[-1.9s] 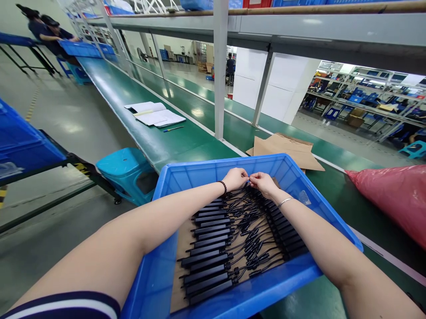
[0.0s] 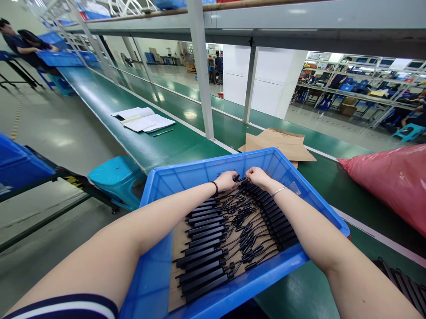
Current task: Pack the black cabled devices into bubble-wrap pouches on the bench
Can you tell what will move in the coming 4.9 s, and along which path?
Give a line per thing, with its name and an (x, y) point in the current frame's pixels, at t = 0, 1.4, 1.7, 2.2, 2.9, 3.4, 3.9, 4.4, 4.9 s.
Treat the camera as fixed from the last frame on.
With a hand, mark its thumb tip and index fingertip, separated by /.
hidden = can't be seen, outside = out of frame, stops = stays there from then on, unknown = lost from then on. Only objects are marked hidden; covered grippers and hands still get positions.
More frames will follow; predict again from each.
left hand: (238, 185)/(239, 180) (241, 180)/(243, 181) (243, 179)/(245, 178) (240, 182)/(242, 177) (242, 177)/(242, 178) (243, 181)/(244, 182) (243, 178)/(242, 180) (236, 192)/(241, 188) (236, 202)/(234, 199)

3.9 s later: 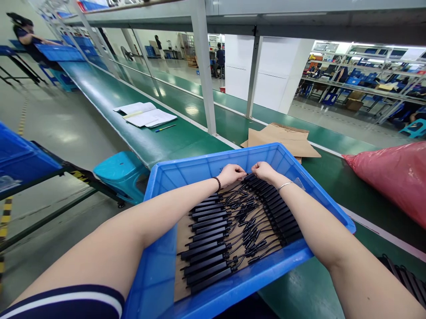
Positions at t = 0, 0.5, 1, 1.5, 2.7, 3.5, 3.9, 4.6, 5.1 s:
bunch of black cable plugs: hidden hidden (242, 189) (241, 187) (242, 175) (244, 179) (246, 178) (242, 176) (242, 175)
left hand: (246, 174)/(245, 175) (239, 188)/(244, 183) (239, 198)/(237, 194) (237, 194)/(239, 193) (244, 181)/(247, 177) (247, 181)/(246, 180) (248, 178)/(246, 178) (246, 183)/(241, 176) (244, 179)/(243, 175)
right hand: (248, 168)/(251, 172) (253, 168)/(253, 170) (253, 169)/(253, 169) (254, 169)/(252, 169) (244, 173)/(246, 175) (242, 176)/(244, 177) (245, 172)/(246, 175) (244, 174)/(245, 175) (245, 176)/(245, 174)

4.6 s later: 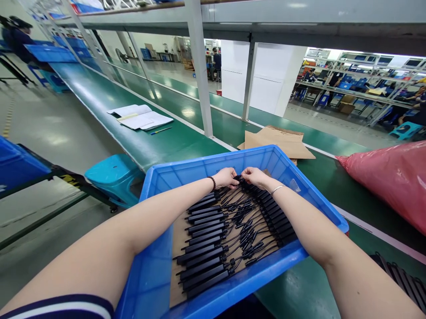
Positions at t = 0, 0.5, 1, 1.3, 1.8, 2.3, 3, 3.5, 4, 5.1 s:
left hand: (242, 185)/(238, 178) (241, 180)/(239, 177) (243, 180)/(240, 179) (242, 181)/(241, 180) (242, 179)/(243, 178) (241, 181)/(240, 179) (242, 181)/(241, 181) (243, 177)/(240, 177) (241, 179)/(236, 179) (236, 229)/(235, 217)
right hand: (241, 176)/(242, 176) (242, 177)/(242, 175) (241, 177)/(242, 177) (241, 177)/(242, 179) (241, 175)/(242, 178) (242, 177)/(242, 176) (239, 176)/(241, 178) (245, 173)/(247, 175) stops

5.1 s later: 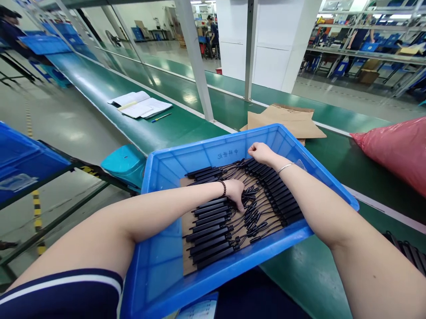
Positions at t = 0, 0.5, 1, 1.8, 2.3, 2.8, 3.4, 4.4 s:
bunch of black cable plugs: (244, 195) (238, 194) (239, 186) (239, 179) (240, 178) (246, 181) (242, 180) (242, 181)
left hand: (241, 210)/(239, 199) (233, 205)/(237, 201) (248, 198)/(239, 194) (244, 187)/(245, 181) (248, 185)/(248, 181) stops

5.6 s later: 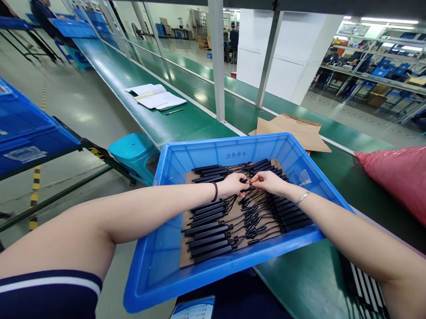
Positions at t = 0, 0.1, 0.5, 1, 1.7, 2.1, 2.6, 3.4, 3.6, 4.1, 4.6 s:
left hand: (252, 187)/(249, 185) (251, 186)/(249, 185) (252, 187)/(249, 187) (254, 188)/(250, 187) (254, 192)/(252, 191) (256, 190)/(253, 189) (251, 195)/(250, 189) (253, 192)/(249, 189) (252, 194)/(249, 190) (254, 192)/(251, 190) (248, 199)/(249, 191)

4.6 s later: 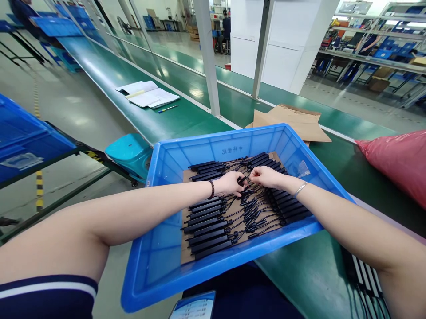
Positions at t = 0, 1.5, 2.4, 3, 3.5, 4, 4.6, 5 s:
left hand: (247, 194)/(247, 186) (248, 187)/(246, 183) (246, 179)/(246, 179) (247, 181)/(245, 178) (247, 178)/(246, 177) (245, 182)/(244, 178) stops
right hand: (252, 182)/(252, 181) (246, 185)/(249, 183) (249, 178)/(247, 175) stops

